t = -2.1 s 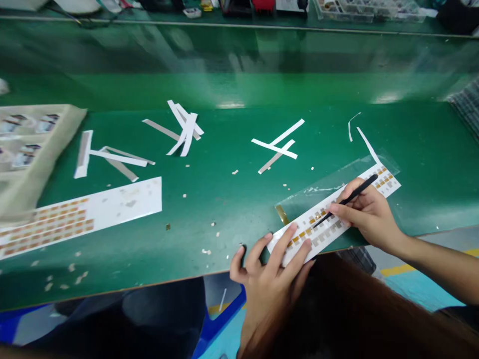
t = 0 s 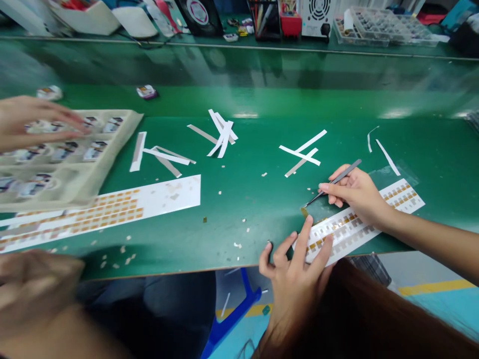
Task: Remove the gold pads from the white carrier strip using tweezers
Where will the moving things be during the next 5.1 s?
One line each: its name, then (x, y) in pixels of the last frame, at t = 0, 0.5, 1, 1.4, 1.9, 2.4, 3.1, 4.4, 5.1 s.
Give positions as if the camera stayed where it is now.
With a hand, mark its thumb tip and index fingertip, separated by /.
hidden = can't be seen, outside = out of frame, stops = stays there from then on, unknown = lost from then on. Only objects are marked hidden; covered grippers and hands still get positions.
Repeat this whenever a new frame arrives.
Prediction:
black tweezers: (333, 182) (347, 179) (374, 203) (370, 201) (370, 201) (369, 201) (360, 195) (358, 195) (376, 197)
white carrier strip with gold pads: (355, 222) (355, 223) (353, 224) (353, 223) (352, 222) (352, 222) (358, 230) (356, 232) (338, 228)
left hand: (331, 254)/(330, 241) (331, 253)/(329, 240) (329, 251)/(327, 238) (328, 252)/(326, 239) (327, 252)/(325, 239) (327, 252)/(328, 235) (334, 266)/(333, 252) (332, 263)/(333, 253) (340, 261)/(339, 237)
right hand: (318, 185)/(332, 178) (338, 179)/(352, 174) (358, 206)/(372, 200) (356, 206)/(368, 199) (356, 207)/(369, 200) (356, 211)/(369, 200) (345, 202)/(356, 192) (343, 201)/(355, 192) (365, 201)/(377, 194)

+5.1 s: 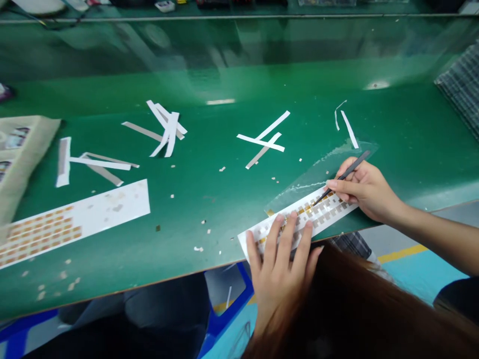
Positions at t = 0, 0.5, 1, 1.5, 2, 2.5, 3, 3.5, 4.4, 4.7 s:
black tweezers: (341, 178) (341, 182) (327, 187) (327, 187) (327, 187) (328, 188) (332, 180) (295, 178) stops
white carrier strip with gold pads: (308, 215) (310, 213) (312, 212) (312, 212) (312, 212) (313, 212) (314, 214) (315, 226) stops
left hand: (313, 247)/(308, 225) (311, 241)/(310, 223) (311, 239)/(311, 223) (311, 240)/(310, 224) (311, 241)/(310, 223) (311, 240)/(310, 224) (304, 244)/(297, 227) (299, 249)/(299, 239) stops
right hand: (327, 185)/(343, 175) (323, 189)/(342, 181) (310, 201)/(329, 186) (310, 203)/(329, 187) (312, 202)/(328, 186) (311, 201)/(329, 187) (321, 181)/(337, 176) (275, 188)/(294, 173) stops

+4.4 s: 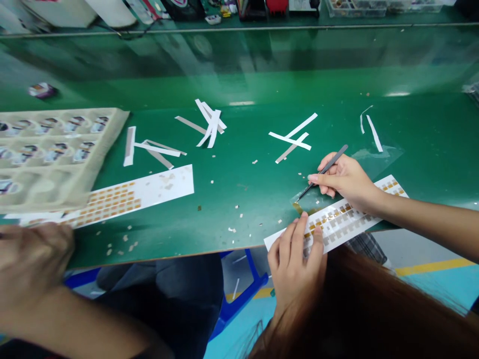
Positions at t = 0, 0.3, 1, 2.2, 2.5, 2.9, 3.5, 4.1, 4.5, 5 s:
black tweezers: (322, 173) (322, 172) (373, 191) (368, 192) (369, 192) (373, 190) (371, 192) (371, 193) (381, 182) (348, 178)
left hand: (317, 243)/(320, 233) (317, 242)/(319, 233) (322, 244)/(329, 230) (324, 246)/(332, 232) (324, 243)/(328, 225) (323, 244)/(335, 231) (327, 242)/(334, 230) (328, 243)/(333, 227) (329, 247)/(333, 229) (333, 251)/(338, 235)
right hand: (305, 181)/(321, 167) (305, 180)/(321, 168) (359, 198)/(373, 191) (353, 200)/(368, 192) (354, 201)/(369, 192) (358, 197)/(372, 190) (355, 202)/(370, 193) (354, 203)/(370, 194) (371, 185)/(384, 181) (334, 182)/(347, 174)

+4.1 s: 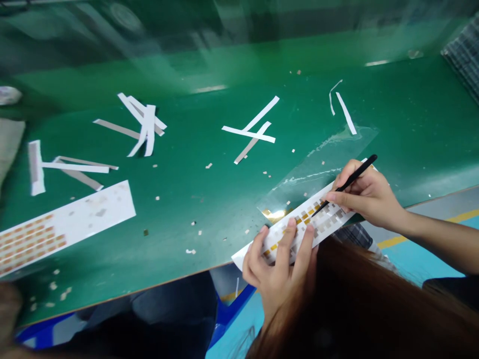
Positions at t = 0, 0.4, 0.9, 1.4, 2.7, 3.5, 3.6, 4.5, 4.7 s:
black tweezers: (344, 186) (351, 176) (317, 173) (317, 172) (318, 190) stops
white carrier strip with gold pads: (306, 220) (308, 222) (315, 225) (315, 223) (287, 231) stops
left hand: (309, 243)/(310, 227) (309, 247)/(310, 230) (313, 251)/(315, 236) (313, 252)/(316, 236) (298, 246)/(300, 231) stops
right hand: (325, 201)/(343, 187) (339, 181)/(356, 173) (299, 181)/(316, 168) (299, 184)/(314, 169) (301, 205)/(321, 186) stops

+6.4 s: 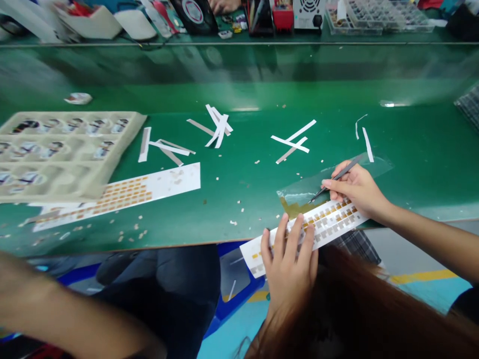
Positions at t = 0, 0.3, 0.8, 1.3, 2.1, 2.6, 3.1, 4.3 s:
black tweezers: (336, 178) (335, 179) (355, 186) (348, 193) (348, 193) (355, 175) (340, 177) (354, 191)
left hand: (310, 243)/(312, 229) (311, 245)/(313, 229) (315, 244)/(324, 226) (314, 245)/(323, 227) (318, 245)/(323, 227) (312, 245)/(317, 228) (311, 245)/(316, 229) (314, 245)/(323, 228)
right hand: (323, 184)/(335, 175) (321, 185)/(334, 177) (338, 191)/(353, 184) (334, 199)/(348, 193) (333, 202)/(348, 193) (340, 182)/(356, 175) (326, 182)/(341, 176) (340, 198)/(354, 190)

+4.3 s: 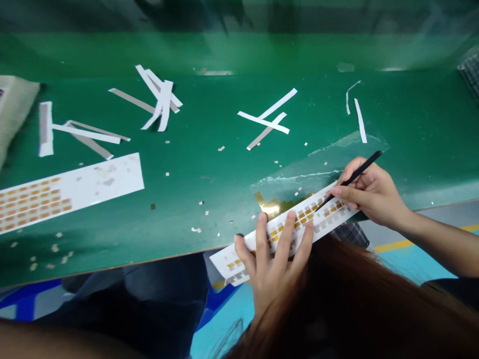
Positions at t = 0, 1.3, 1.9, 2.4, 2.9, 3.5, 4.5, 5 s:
black tweezers: (347, 182) (343, 180) (343, 180) (349, 176) (347, 161) (338, 157) (319, 154) (321, 154)
right hand: (330, 193)/(346, 180) (326, 192)/(343, 179) (325, 195)/(343, 178) (339, 181)/(353, 172) (333, 163)/(348, 156) (323, 167)/(335, 153) (307, 167)/(317, 148) (307, 166)/(316, 148)

